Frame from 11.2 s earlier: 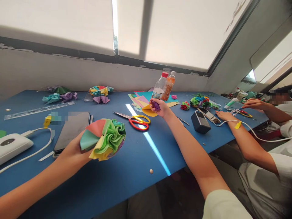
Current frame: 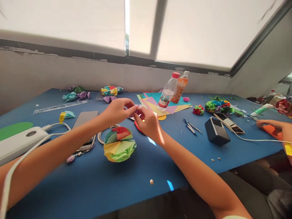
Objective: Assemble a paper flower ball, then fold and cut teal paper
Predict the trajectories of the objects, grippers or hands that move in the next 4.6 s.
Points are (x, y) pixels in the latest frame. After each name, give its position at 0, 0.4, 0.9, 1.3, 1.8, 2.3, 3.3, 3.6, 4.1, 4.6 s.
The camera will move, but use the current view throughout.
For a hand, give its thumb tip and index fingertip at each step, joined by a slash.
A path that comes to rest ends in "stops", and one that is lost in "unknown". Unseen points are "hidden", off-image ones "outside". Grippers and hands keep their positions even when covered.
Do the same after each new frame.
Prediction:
left hand: (140, 107)/(136, 111) (140, 106)/(137, 110) (141, 110)/(137, 111) (139, 111)/(136, 114) (132, 106)/(130, 111) (137, 111)/(130, 113) (129, 111)/(125, 116) (130, 109)/(127, 116) (136, 107)/(131, 115) (136, 110)/(131, 115)
right hand: (133, 113)/(133, 114) (136, 107)/(139, 112) (140, 111)/(144, 115) (142, 112)/(146, 115) (136, 108)/(143, 114) (138, 111)/(141, 117) (136, 109)/(139, 107) (136, 106)/(136, 111) (137, 106)/(138, 114) (138, 107)/(138, 110)

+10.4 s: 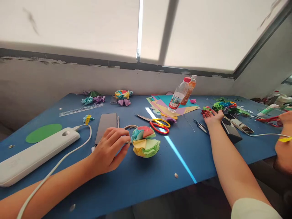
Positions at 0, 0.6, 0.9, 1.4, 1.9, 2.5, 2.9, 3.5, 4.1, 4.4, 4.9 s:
multicolored paper flower ball: (145, 142) (145, 143) (145, 143) (145, 146) (144, 145) (144, 145) (151, 136) stops
thin white tape roll: (131, 131) (131, 131) (131, 131) (131, 131) (131, 131) (131, 131) (130, 134) (145, 114) (148, 109) (144, 114) (143, 116)
left hand: (126, 146)/(133, 145) (133, 155)/(143, 147) (134, 156)/(143, 148) (134, 159)/(142, 150) (134, 157)/(143, 147) (133, 157)/(141, 152) (125, 144)/(131, 142) (144, 113)/(144, 116) (145, 116)/(146, 123) (137, 120)/(141, 127) (141, 123)/(140, 131)
right hand: (220, 111)/(212, 109) (209, 112)/(208, 110) (202, 107)/(203, 107) (196, 117)/(197, 116) (192, 114)/(195, 113) (191, 115)/(194, 116) (159, 114)/(158, 117) (156, 112)/(149, 109) (154, 116)/(150, 114) (150, 122)/(148, 122) (148, 124)/(149, 123)

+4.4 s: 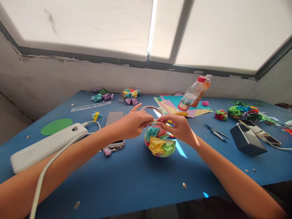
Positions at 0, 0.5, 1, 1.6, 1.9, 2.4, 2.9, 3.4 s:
left hand: (145, 121)/(148, 128) (149, 124)/(148, 132) (155, 121)/(155, 126) (157, 121)/(156, 118) (154, 119)/(157, 120) (157, 123)/(156, 130) (157, 123)/(150, 132) (156, 128)/(146, 133)
right hand: (158, 124)/(157, 123) (156, 125)/(157, 124) (162, 123)/(159, 123) (163, 121)/(161, 122) (162, 122)/(163, 112) (162, 122)/(159, 121) (161, 124)/(160, 125) (165, 126)/(158, 129)

